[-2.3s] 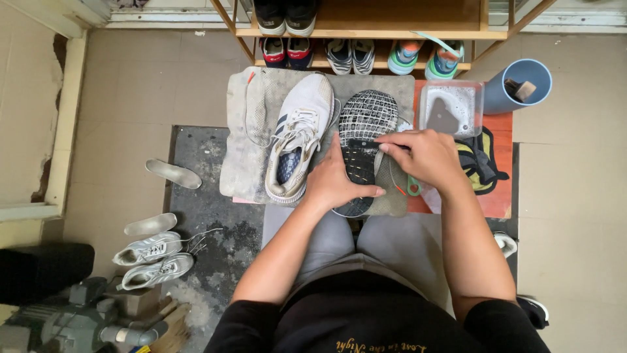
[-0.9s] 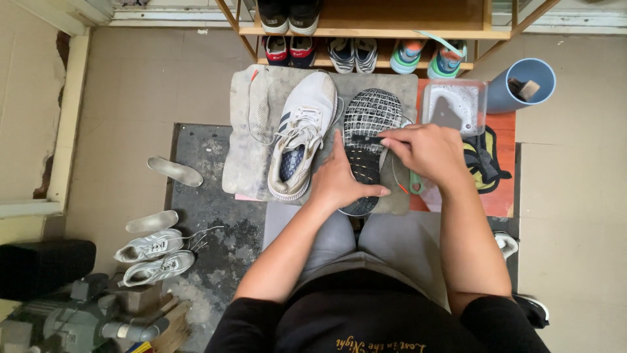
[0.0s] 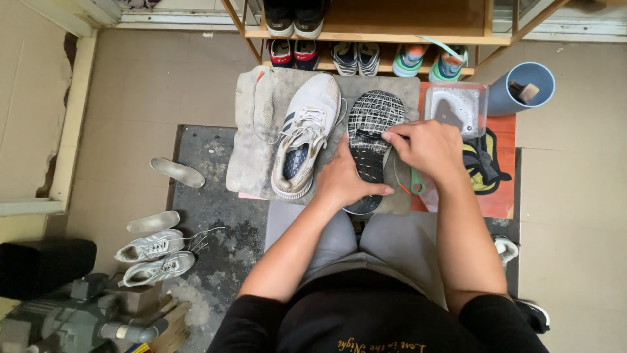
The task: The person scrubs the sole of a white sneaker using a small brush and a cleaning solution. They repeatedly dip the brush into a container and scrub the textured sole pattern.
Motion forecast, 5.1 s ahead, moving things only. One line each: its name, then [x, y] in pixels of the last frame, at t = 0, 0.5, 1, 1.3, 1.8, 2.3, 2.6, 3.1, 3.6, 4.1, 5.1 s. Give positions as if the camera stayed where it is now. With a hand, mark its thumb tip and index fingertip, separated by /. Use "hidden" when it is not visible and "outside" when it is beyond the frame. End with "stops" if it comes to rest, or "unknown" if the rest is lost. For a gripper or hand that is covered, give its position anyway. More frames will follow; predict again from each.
sneaker with black-and-white treaded sole: [369, 151] [370, 153] [370, 154] [368, 154] [370, 154] [370, 152] [367, 161] [371, 165] [371, 165] [369, 165] [362, 164]
small black brush: [381, 137] [386, 137] [385, 140] [388, 141] [390, 137] [414, 111] [411, 120] [406, 116] [403, 115] [410, 117] [403, 116]
left hand: [389, 195]/[341, 138] [390, 196]/[343, 137] [389, 197]/[341, 139] [386, 195]/[340, 138] [388, 197]/[341, 138] [390, 197]/[342, 137] [370, 210]/[344, 140] [371, 211]/[344, 142] [372, 212]/[344, 142] [371, 211]/[344, 144] [386, 169]/[344, 130]
right hand: [391, 136]/[388, 136] [396, 137]/[395, 144] [391, 141]/[393, 145] [392, 141]/[397, 146] [393, 137]/[398, 141] [419, 118]/[418, 111] [421, 123]/[417, 121] [418, 121]/[415, 124] [416, 118]/[411, 122] [420, 120]/[417, 124] [410, 115]/[417, 118]

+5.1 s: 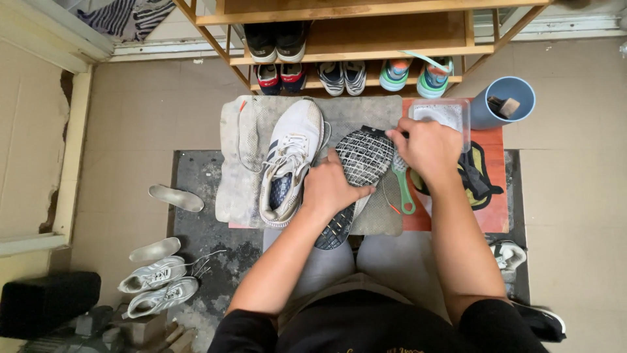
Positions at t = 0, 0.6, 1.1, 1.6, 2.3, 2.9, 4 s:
small black brush: [387, 134] [390, 136] [385, 136] [383, 137] [380, 139] [400, 147] [404, 144]
right hand: [394, 133]/[401, 135] [393, 133]/[405, 139] [389, 132]/[400, 139] [384, 133]/[395, 139] [383, 138]/[395, 143] [405, 148]/[414, 153] [411, 146]/[416, 146]

